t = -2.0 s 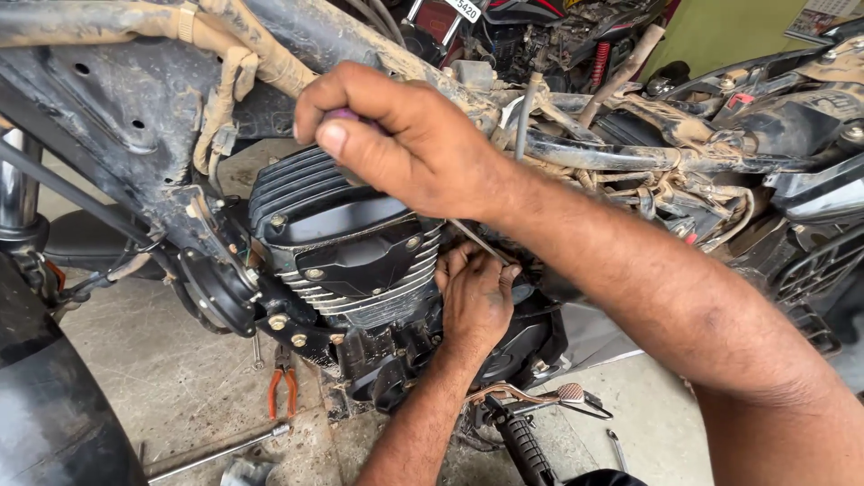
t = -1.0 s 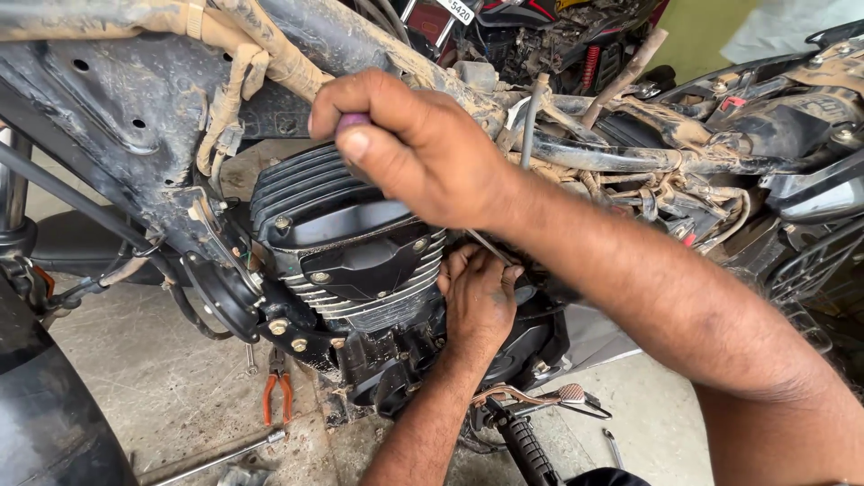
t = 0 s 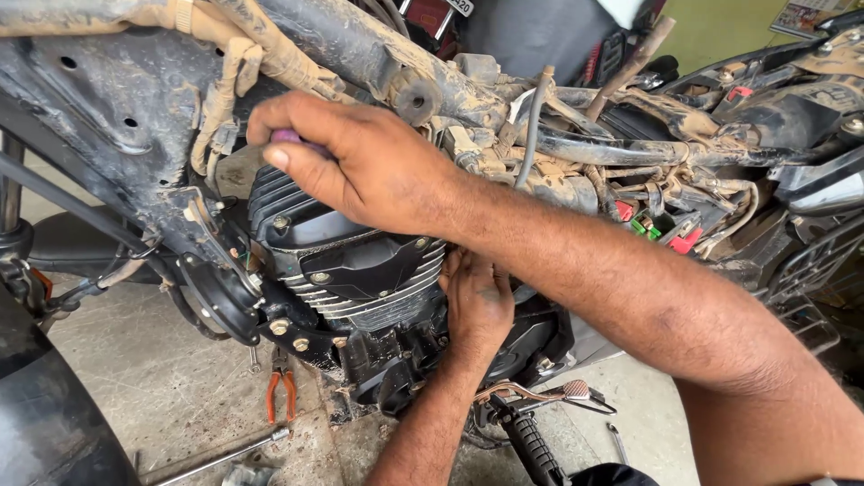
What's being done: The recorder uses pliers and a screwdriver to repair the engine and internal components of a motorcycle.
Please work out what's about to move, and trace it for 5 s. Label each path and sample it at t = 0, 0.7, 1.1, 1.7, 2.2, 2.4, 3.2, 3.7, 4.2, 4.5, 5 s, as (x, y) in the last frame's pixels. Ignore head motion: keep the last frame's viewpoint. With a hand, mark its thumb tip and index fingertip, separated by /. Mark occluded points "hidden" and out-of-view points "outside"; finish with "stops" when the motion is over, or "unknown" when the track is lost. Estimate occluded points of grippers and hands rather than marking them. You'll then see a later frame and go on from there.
long screwdriver with purple and black handle: (294, 143) (350, 118) (371, 113) (469, 75) (338, 160) (320, 147) (313, 142) (306, 142) (269, 165) (288, 167) (292, 192)
left hand: (501, 265)/(491, 238) (512, 262)/(504, 243) (517, 259)/(513, 252) (529, 259)/(519, 263) (519, 274)/(501, 260) (511, 275)/(498, 254) (518, 277)/(503, 261) (500, 268)/(495, 253) (526, 279)/(489, 246) (499, 268)/(497, 252) (516, 273)/(494, 257)
right hand: (272, 167)/(262, 140) (329, 144)/(304, 114) (357, 132)/(335, 110) (470, 93)/(436, 56) (349, 176)/(315, 153) (302, 178)/(286, 151) (273, 166)/(274, 134) (279, 162)/(268, 154) (255, 178)/(257, 145) (271, 191)/(255, 183) (269, 217)/(249, 226)

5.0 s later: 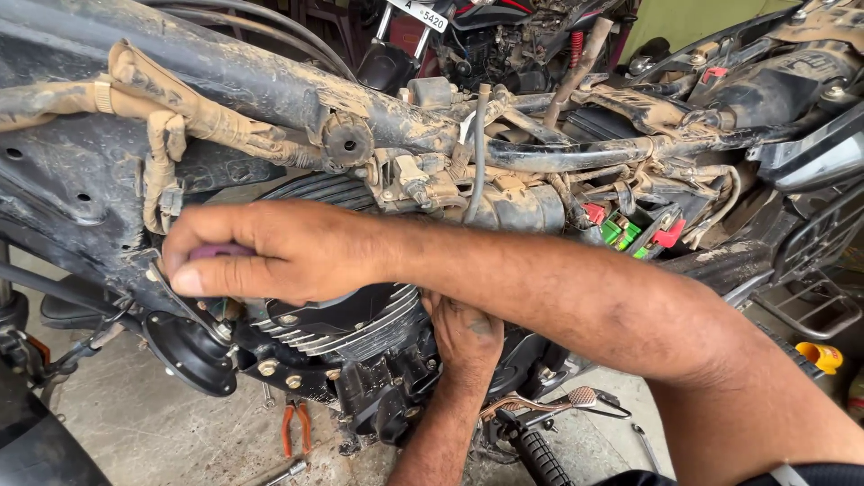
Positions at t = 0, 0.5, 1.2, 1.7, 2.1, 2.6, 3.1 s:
long screwdriver with purple and black handle: (221, 252) (218, 245) (261, 219) (294, 137) (326, 146) (266, 209) (228, 212)
left hand: (498, 288)/(473, 275) (512, 300)/(467, 275) (489, 281)/(475, 261) (501, 274)/(489, 271) (504, 275)/(488, 267) (499, 284)/(483, 266) (507, 288)/(485, 267)
right hand: (190, 284)/(185, 290) (179, 282)/(178, 259) (230, 258)/(218, 247) (256, 156)/(248, 168) (298, 158)/(279, 163) (248, 229)/(234, 222) (193, 245)/(196, 218)

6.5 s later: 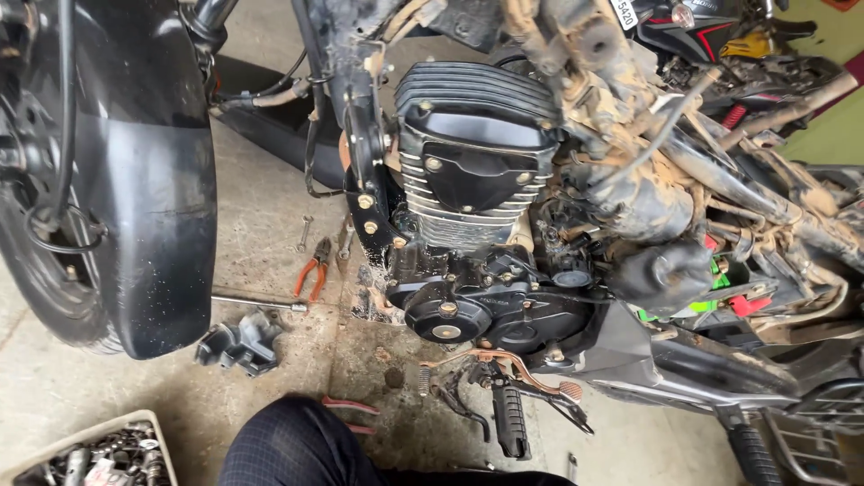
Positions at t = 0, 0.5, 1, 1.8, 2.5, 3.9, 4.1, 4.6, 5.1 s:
long screwdriver with purple and black handle: hidden hidden (565, 170) (417, 199) (408, 173) (400, 154) (419, 139) (417, 181) (383, 245)

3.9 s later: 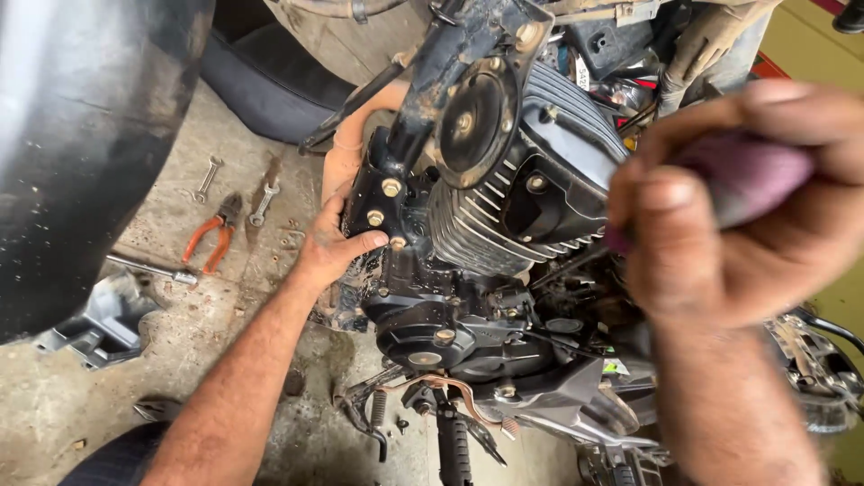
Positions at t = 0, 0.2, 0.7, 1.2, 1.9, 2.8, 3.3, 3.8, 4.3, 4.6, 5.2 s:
long screwdriver with purple and black handle: (709, 189) (707, 174) (608, 208) (492, 262) (580, 195) (587, 172) (632, 193) (590, 176) (701, 172) (695, 171) (693, 177)
right hand: (671, 164)/(773, 98) (658, 167)/(731, 119) (568, 203)/(613, 171) (455, 255)/(475, 232) (539, 189)/(583, 161) (646, 128)/(617, 119) (674, 147)/(655, 124) (639, 126)/(633, 111) (787, 106)/(721, 138) (785, 116)/(722, 144) (794, 100)/(718, 133)

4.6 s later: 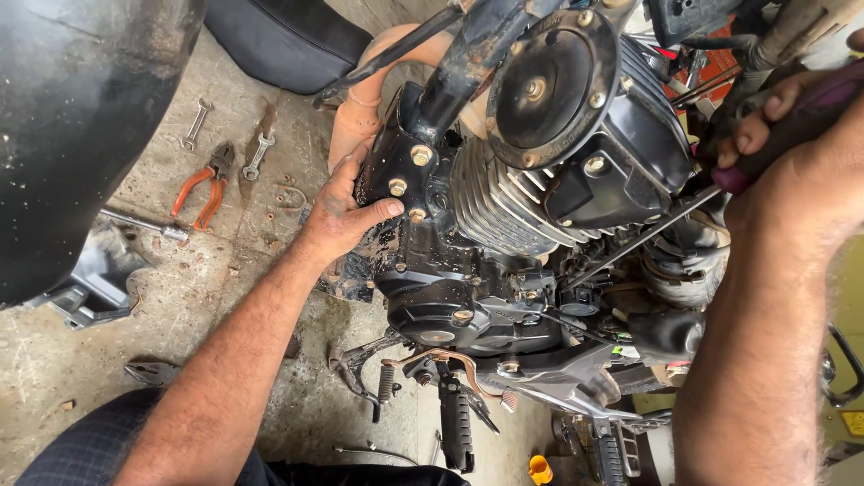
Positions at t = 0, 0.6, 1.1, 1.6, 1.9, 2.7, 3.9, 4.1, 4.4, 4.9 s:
long screwdriver with purple and black handle: (749, 162) (751, 170) (740, 158) (754, 154) (737, 170) (695, 149) (748, 163) (749, 164) (742, 167) (748, 160)
right hand: outside/(786, 135) outside/(788, 122) outside/(840, 56) outside/(795, 111) outside/(793, 122) (683, 141)/(700, 102) outside/(790, 109) outside/(848, 61) outside/(830, 68) outside/(832, 59)

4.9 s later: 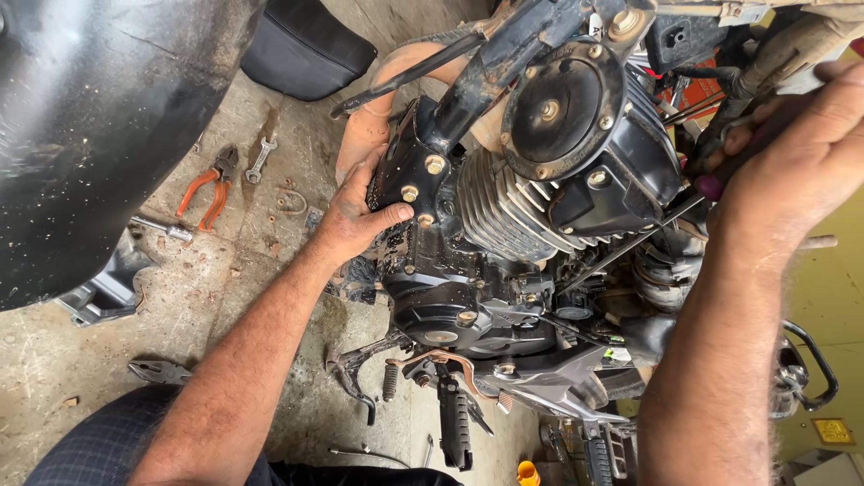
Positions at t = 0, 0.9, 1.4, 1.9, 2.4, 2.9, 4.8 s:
long screwdriver with purple and black handle: (729, 171) (672, 221) (702, 181) (681, 239) hidden hidden hidden
left hand: (413, 213)/(385, 149) (411, 213)/(385, 144) (414, 214)/(384, 143) (417, 211)/(387, 142) (412, 203)/(383, 136) (547, 325)/(563, 298) (541, 342)/(567, 329)
right hand: (859, 90)/(802, 83) (741, 181)/(750, 154) (676, 168)/(702, 149) (785, 145)/(766, 153) unknown

